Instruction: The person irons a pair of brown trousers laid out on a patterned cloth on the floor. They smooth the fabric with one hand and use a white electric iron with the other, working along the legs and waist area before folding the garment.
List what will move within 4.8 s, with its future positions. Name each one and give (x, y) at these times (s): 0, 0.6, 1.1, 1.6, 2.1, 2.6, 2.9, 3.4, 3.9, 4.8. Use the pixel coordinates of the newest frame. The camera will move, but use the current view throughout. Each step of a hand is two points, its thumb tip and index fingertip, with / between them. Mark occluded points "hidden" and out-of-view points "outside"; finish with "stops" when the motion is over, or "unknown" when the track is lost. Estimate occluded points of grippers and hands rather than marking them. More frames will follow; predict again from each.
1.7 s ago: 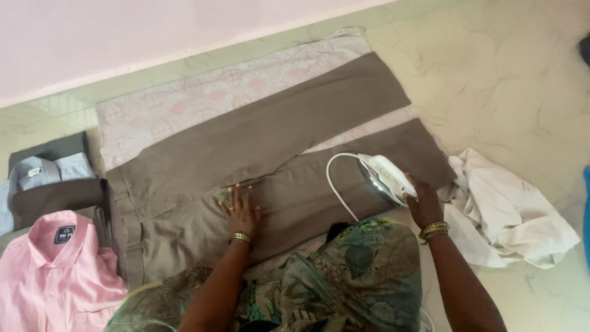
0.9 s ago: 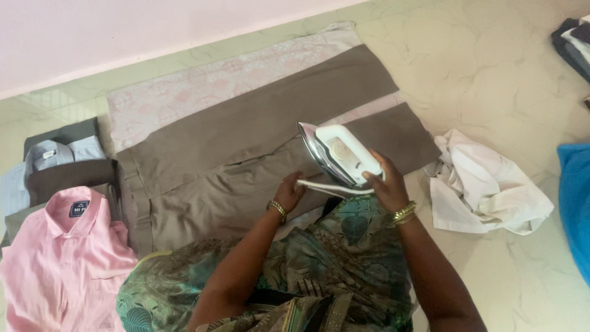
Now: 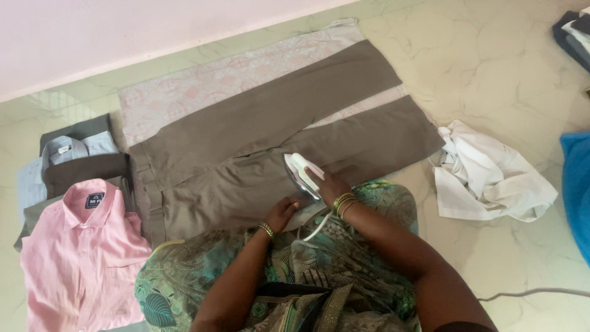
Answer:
white electric iron: (304, 175) (370, 144) (408, 132) (423, 130) (425, 135) (444, 185) (439, 174) (441, 171) (450, 173) (450, 173)
left hand: (297, 204)/(294, 198) (291, 230)/(280, 194) (291, 230)/(279, 196) (291, 230)/(278, 197) (289, 230)/(277, 195) (286, 227)/(277, 194) (283, 225)/(276, 193) (238, 197)/(233, 185) (165, 216)/(153, 213) (164, 219)/(145, 213)
right hand: (320, 190)/(306, 168) (385, 152)/(376, 134) (421, 135)/(416, 117) (421, 140)/(437, 117) (427, 149)/(443, 148) (434, 193)/(443, 187) (431, 183)/(439, 178) (436, 179)/(451, 172) (451, 203)/(450, 195) (383, 148)/(392, 142)

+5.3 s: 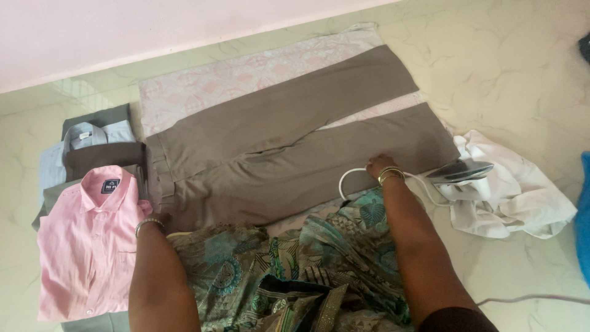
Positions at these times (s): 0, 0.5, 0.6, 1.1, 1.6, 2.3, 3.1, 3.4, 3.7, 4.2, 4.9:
brown trousers: (295, 145) (295, 145) (295, 145) (297, 144) (291, 140) (272, 102) (279, 108) (278, 107) (279, 108) (278, 110) (273, 114)
left hand: (171, 211)/(150, 202) (170, 207)/(161, 211) (169, 208)/(161, 212) (160, 212)/(161, 214) (148, 200)/(152, 194) (104, 139)/(112, 135) (172, 147)/(180, 152) (166, 154)/(171, 150) (160, 185)/(158, 189) (166, 164)/(165, 176) (173, 183)/(159, 195)
right hand: (366, 167)/(370, 163) (380, 168)/(384, 174) (391, 165)/(395, 170) (406, 164)/(410, 166) (414, 143)/(413, 143) (387, 60)/(399, 47) (354, 139)/(352, 136) (359, 142)/(357, 140) (359, 141)/(357, 138) (358, 142)/(357, 141) (355, 146)/(355, 142)

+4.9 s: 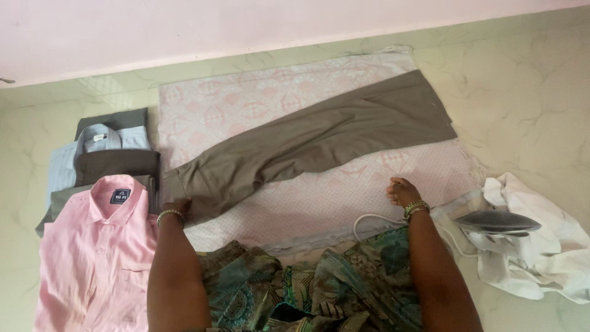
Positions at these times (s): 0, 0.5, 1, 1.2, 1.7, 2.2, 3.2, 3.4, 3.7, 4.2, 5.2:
brown trousers: (306, 141) (303, 141) (286, 167) (280, 174) (265, 180) (267, 179) (271, 185) (273, 185) (273, 185) (285, 166) (323, 172)
left hand: (190, 199)/(175, 209) (176, 183)/(173, 184) (147, 199)/(147, 194) (151, 216)/(144, 217) (127, 231)/(125, 231) (132, 228)/(128, 231) (138, 240)/(124, 248) (139, 242)/(125, 251) (139, 239)/(123, 251) (118, 203)/(120, 212) (189, 197)/(185, 202)
right hand: (389, 182)/(388, 176) (388, 184)/(387, 179) (385, 185)/(383, 179) (387, 184)/(385, 179) (406, 173)/(409, 167) (409, 142)/(415, 136) (393, 85)/(394, 85) (402, 100)/(409, 99) (405, 113)/(414, 112) (454, 96)/(460, 99) (418, 156)/(431, 144)

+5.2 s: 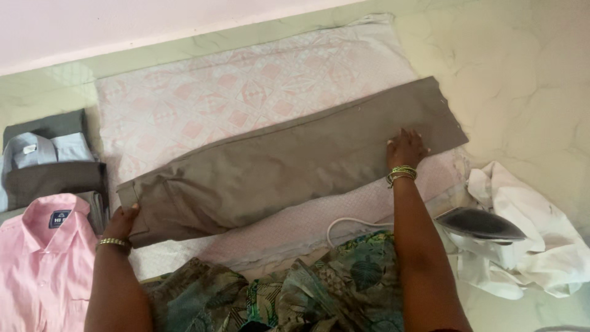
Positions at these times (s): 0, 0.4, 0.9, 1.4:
left hand: (137, 203)/(136, 208) (126, 202)/(120, 201) (214, 210)/(214, 203) (250, 221)/(243, 197)
right hand: (390, 143)/(404, 129) (378, 157)/(390, 145) (334, 194)/(324, 175) (341, 193)/(319, 173)

